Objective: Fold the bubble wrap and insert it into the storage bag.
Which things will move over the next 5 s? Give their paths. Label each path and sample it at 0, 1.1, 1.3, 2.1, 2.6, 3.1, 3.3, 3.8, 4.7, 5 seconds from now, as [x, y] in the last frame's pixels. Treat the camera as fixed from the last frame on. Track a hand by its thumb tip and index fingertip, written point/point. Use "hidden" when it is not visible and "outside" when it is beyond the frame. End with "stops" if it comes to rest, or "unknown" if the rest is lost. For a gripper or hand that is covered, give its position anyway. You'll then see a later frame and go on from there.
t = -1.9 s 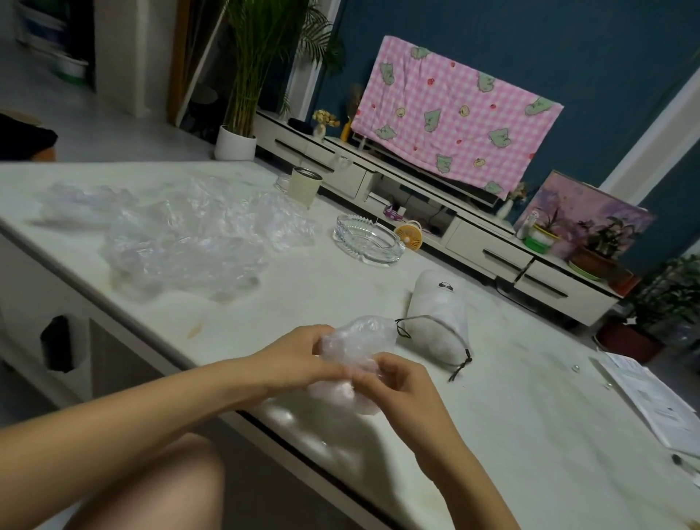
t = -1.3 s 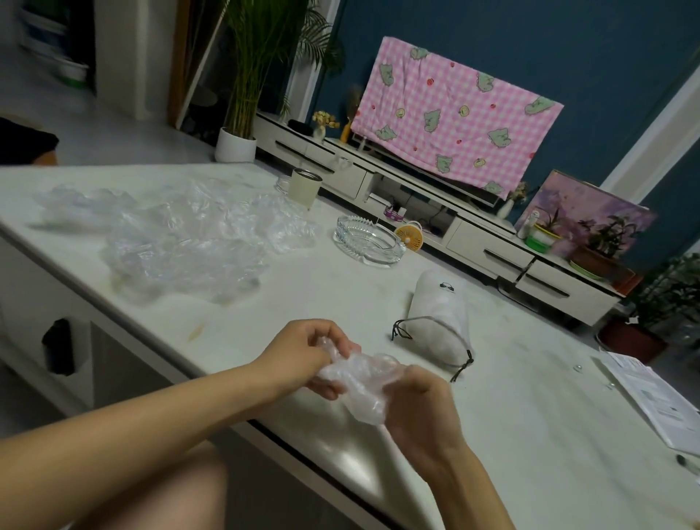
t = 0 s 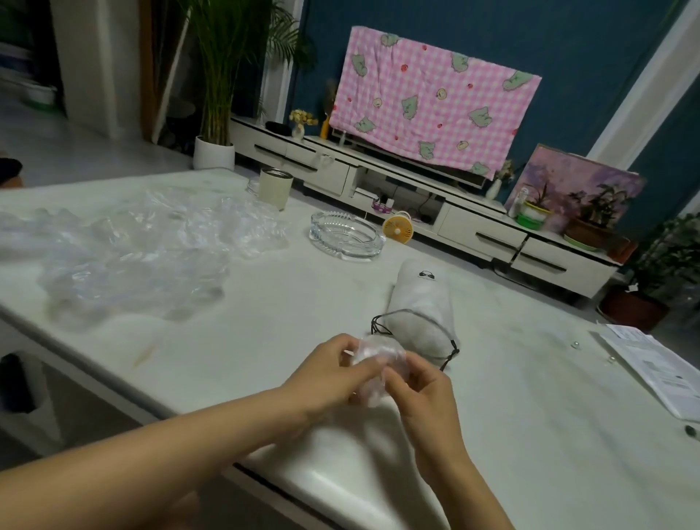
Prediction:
white drawstring storage bag: [420, 311] [387, 283] [371, 276] [376, 283] stops
clear bubble wrap piece: [377, 364] [401, 308] hidden hidden hidden hidden hidden hidden hidden hidden
clear bubble wrap piece: [153, 284] [153, 284] [153, 284] [193, 254] [372, 419] [390, 412] [379, 429] [374, 434] [384, 400] [398, 407]
left hand: [384, 352]/[374, 359] [385, 308]/[382, 317] [382, 311]/[379, 317] [186, 300]/[201, 289] [339, 353]/[350, 335] [373, 337]/[355, 352] [358, 348]/[321, 362] [382, 467]/[386, 387] [365, 355]/[348, 372] [370, 356]/[341, 343]
right hand: [374, 364]/[368, 359] [407, 312]/[415, 296] [392, 295]/[397, 286] [271, 292]/[278, 291] [383, 382]/[372, 388] [410, 353]/[418, 387] [432, 367]/[438, 369] [387, 454]/[387, 387] [434, 392]/[437, 419] [463, 400]/[471, 419]

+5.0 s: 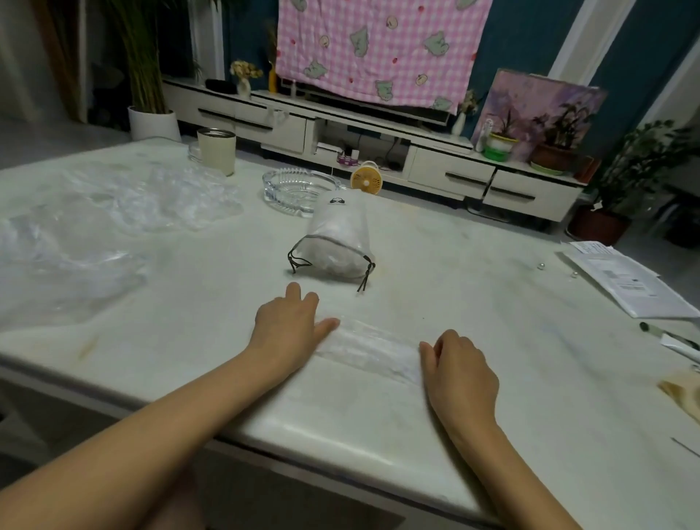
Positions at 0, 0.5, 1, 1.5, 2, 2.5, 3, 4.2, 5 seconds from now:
clear bubble wrap piece: [372, 352] [365, 372] [368, 355] [372, 355] [366, 309] [385, 310] [382, 313] [346, 315] [334, 245]
left hand: [335, 309]/[306, 301] [378, 302]/[341, 295] [389, 296]/[383, 305] [378, 298]/[392, 311] [360, 294]/[375, 291] [387, 311]/[384, 306] [362, 300]/[376, 292] [350, 316]/[372, 314] [310, 237]/[318, 229]
right hand: [431, 334]/[441, 350] [367, 322]/[359, 293] [376, 303]/[372, 302] [404, 307]/[376, 295] [357, 341]/[349, 331] [370, 315]/[375, 335] [379, 318]/[378, 303] [345, 320]/[344, 309] [336, 251]/[343, 243]

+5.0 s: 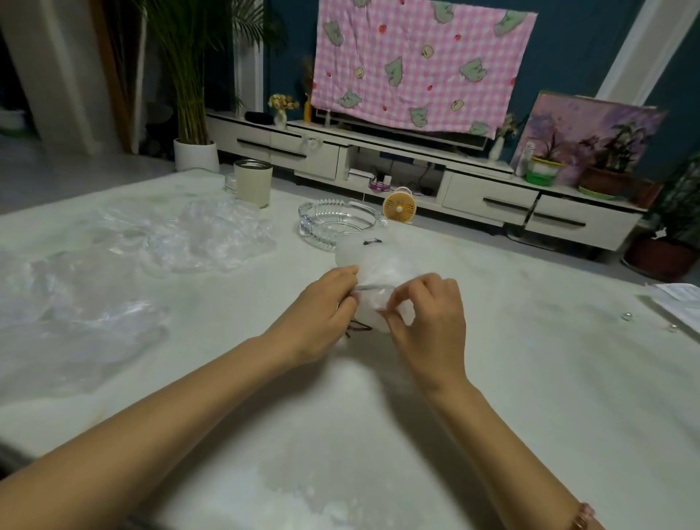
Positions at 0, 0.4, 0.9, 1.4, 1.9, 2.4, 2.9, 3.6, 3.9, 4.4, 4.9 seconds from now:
white drawstring storage bag: [374, 275] [350, 275] [356, 286] stops
clear bubble wrap piece: [77, 344] [77, 344] [60, 333] [166, 336] [395, 382] [541, 486] [504, 507] [516, 518] [521, 504] [521, 511] [505, 450]
clear bubble wrap piece: hidden hidden [5, 350] [136, 363] [311, 390] [227, 403] stops
left hand: [355, 288]/[363, 276] [338, 299]/[347, 298] [117, 379]/[106, 331] [187, 413]/[199, 410] [244, 431]/[271, 426] [496, 454]/[485, 443] [465, 450]/[448, 430] [526, 502]/[481, 422] outside/[492, 436] outside/[468, 487] [446, 388]/[432, 427]
right hand: [386, 306]/[396, 297] [349, 280]/[355, 261] [316, 304]/[321, 273] [176, 367]/[211, 315] [473, 385]/[476, 376] [611, 435]/[580, 410] [534, 483]/[524, 426] [551, 482]/[528, 423] outside/[489, 448] outside [560, 442]/[582, 499]

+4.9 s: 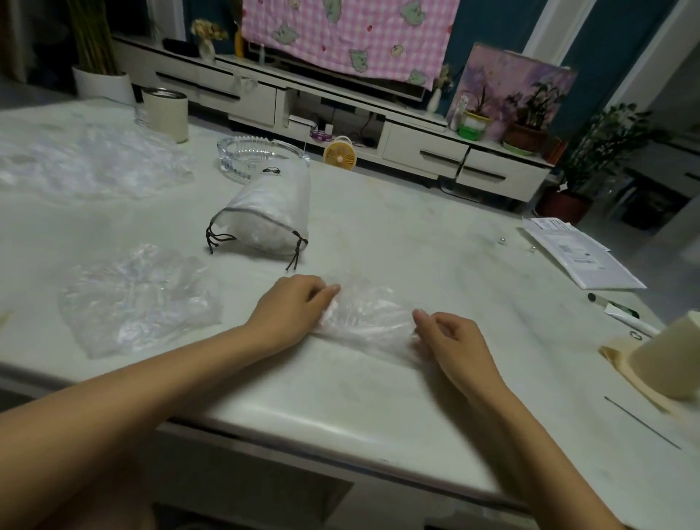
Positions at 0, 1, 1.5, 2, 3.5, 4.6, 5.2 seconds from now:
clear bubble wrap piece: [370, 317] [383, 374] [365, 361] [362, 359] [372, 293] [294, 270] [215, 255]
left hand: [334, 283]/[321, 310] [357, 291]/[339, 286] [371, 293]/[371, 297] [385, 301]/[398, 312] [363, 293]/[372, 272] [269, 240]/[288, 239] [214, 213]/[210, 206]
right hand: [412, 311]/[423, 347] [351, 325]/[349, 323] [372, 298]/[363, 286] [403, 318]/[374, 303] [364, 302]/[358, 273] [304, 282]/[301, 278] [201, 270]/[214, 262]

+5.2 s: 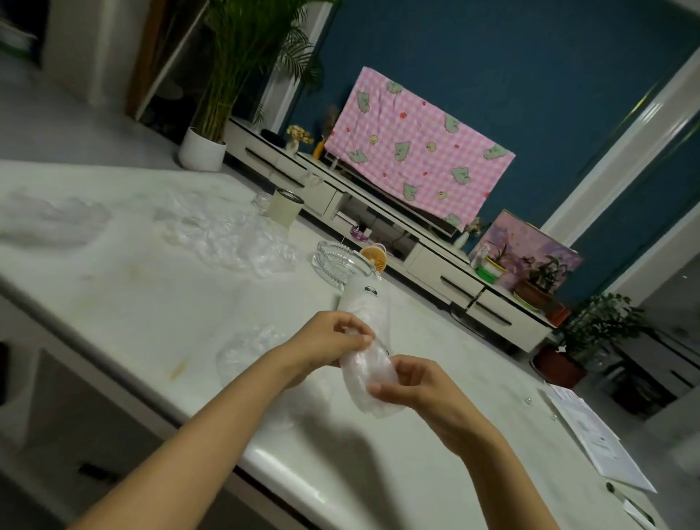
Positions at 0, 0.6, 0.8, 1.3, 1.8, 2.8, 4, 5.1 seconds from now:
white drawstring storage bag: [363, 307] [363, 307] [363, 307] [366, 317] [362, 311] [366, 324] stops
clear bubble wrap piece: [370, 375] [377, 350] [373, 347] [382, 367] [393, 326] hidden hidden hidden
clear bubble wrap piece: [254, 361] [254, 361] [254, 361] [254, 361] [254, 361] [276, 385] [333, 438] [335, 414]
left hand: [372, 339]/[376, 336] [383, 343]/[380, 338] [362, 346]/[373, 331] [344, 318]/[350, 299] [387, 321]/[379, 321] [275, 342]/[253, 338] [337, 454]/[330, 394] [336, 450]/[323, 413]
right hand: [366, 388]/[363, 378] [377, 349]/[371, 341] [371, 359]/[370, 350] [386, 375]/[391, 364] [381, 326]/[392, 324] [303, 378]/[325, 389] [355, 455]/[370, 406] [368, 406]/[365, 422]

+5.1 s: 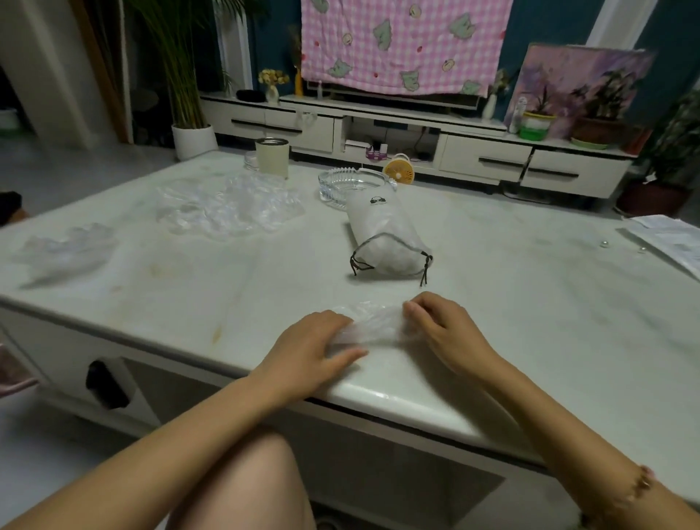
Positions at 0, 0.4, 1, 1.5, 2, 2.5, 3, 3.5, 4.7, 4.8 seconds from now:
clear bubble wrap piece: [374, 325] [375, 317] [393, 321] [365, 355] [294, 357] [273, 380] [261, 364] [294, 340] [281, 366] [282, 363]
left hand: [370, 353]/[359, 327] [336, 286]/[324, 310] [344, 288]/[328, 301] [321, 288]/[294, 288] [277, 310]/[282, 323] [274, 319]/[302, 324] [279, 336]/[285, 337] [299, 309]/[316, 319] [262, 350]/[277, 355] [267, 339]/[277, 350]
right hand: [400, 306]/[403, 321] [404, 294]/[423, 324] [443, 305]/[444, 307] [337, 335]/[339, 340] [275, 318]/[269, 311] [301, 322]/[270, 330] [239, 384]/[240, 374] [281, 343]/[289, 366] [274, 384]/[272, 362] [285, 375]/[281, 357]

